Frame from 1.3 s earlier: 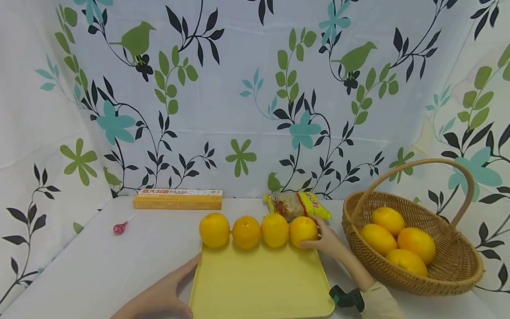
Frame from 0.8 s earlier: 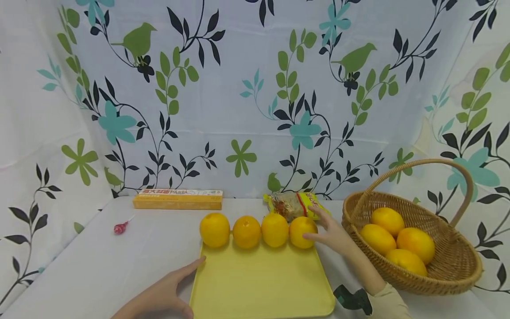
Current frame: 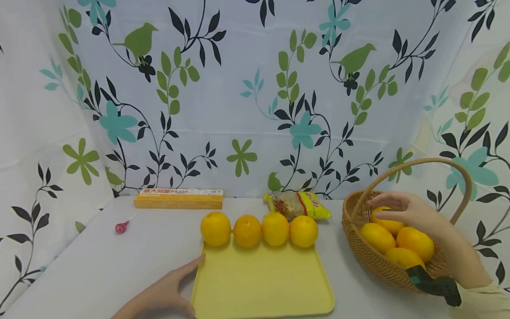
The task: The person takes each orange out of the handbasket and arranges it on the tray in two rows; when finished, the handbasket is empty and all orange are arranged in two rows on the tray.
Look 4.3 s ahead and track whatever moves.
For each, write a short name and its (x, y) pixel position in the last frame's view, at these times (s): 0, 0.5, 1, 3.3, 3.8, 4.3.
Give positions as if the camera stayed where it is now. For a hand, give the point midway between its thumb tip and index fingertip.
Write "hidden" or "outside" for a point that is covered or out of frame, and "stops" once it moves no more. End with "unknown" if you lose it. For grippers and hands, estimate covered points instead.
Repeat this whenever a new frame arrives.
right hand: (367, 206) (377, 187) (372, 189) (384, 209) unknown

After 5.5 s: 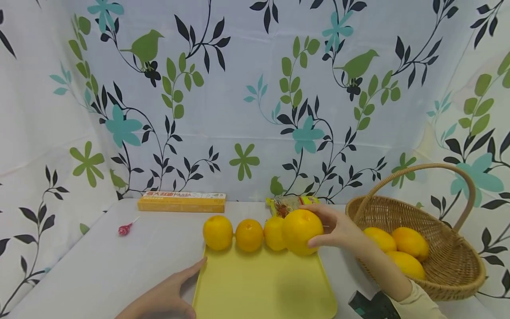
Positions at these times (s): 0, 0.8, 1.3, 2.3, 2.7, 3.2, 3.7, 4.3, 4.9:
large yellow orange: (303, 232) (253, 266) (234, 269) (222, 290) (218, 294) (215, 296) stops
right hand: (298, 223) (249, 252) (229, 256) (218, 275) (218, 278) (218, 285) (215, 284) (232, 263) (302, 236)

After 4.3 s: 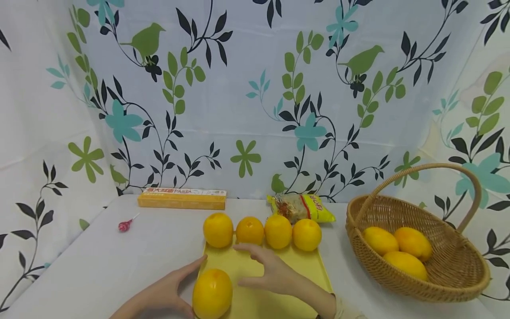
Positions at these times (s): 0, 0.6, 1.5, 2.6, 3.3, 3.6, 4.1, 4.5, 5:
large yellow orange: (405, 266) (405, 266) (405, 266) (405, 266) (403, 259) (402, 256) (398, 242) (390, 236) (360, 243)
right hand: (232, 261) (304, 235) (371, 219) (382, 242) unknown

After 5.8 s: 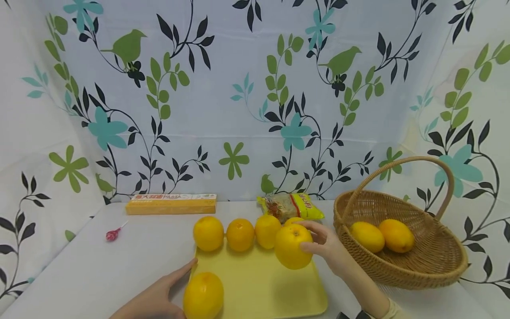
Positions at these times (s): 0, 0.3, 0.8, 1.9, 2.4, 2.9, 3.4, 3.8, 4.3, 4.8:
large yellow orange: (293, 246) (267, 256) (251, 281) (246, 294) (245, 294) stops
right hand: (292, 233) (266, 245) (248, 267) (248, 275) (247, 280) (245, 280) (246, 281) (250, 284) (249, 286) (252, 269)

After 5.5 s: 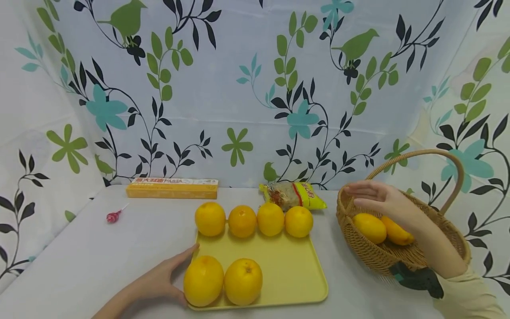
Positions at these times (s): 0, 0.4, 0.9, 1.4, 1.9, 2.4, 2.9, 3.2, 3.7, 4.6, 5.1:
large yellow orange: (369, 229) (369, 229) (369, 229) (369, 229) (369, 227) (378, 209) (387, 189) (390, 194) (397, 202) (325, 245) (297, 255)
right hand: (344, 195) (367, 200) (366, 186) (359, 217) (361, 220) unknown

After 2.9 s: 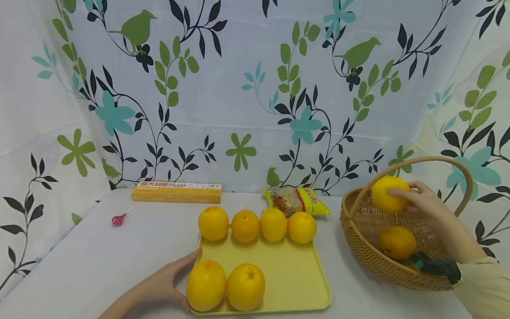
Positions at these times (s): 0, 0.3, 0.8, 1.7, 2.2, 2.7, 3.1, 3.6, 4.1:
large yellow orange: (390, 194) (393, 199) (400, 206) (327, 249) (298, 259) (290, 269) (284, 278) (283, 281) (282, 281)
right hand: (390, 190) (394, 194) (402, 201) (325, 236) (296, 245) (287, 255) (282, 262) (280, 267) (281, 268)

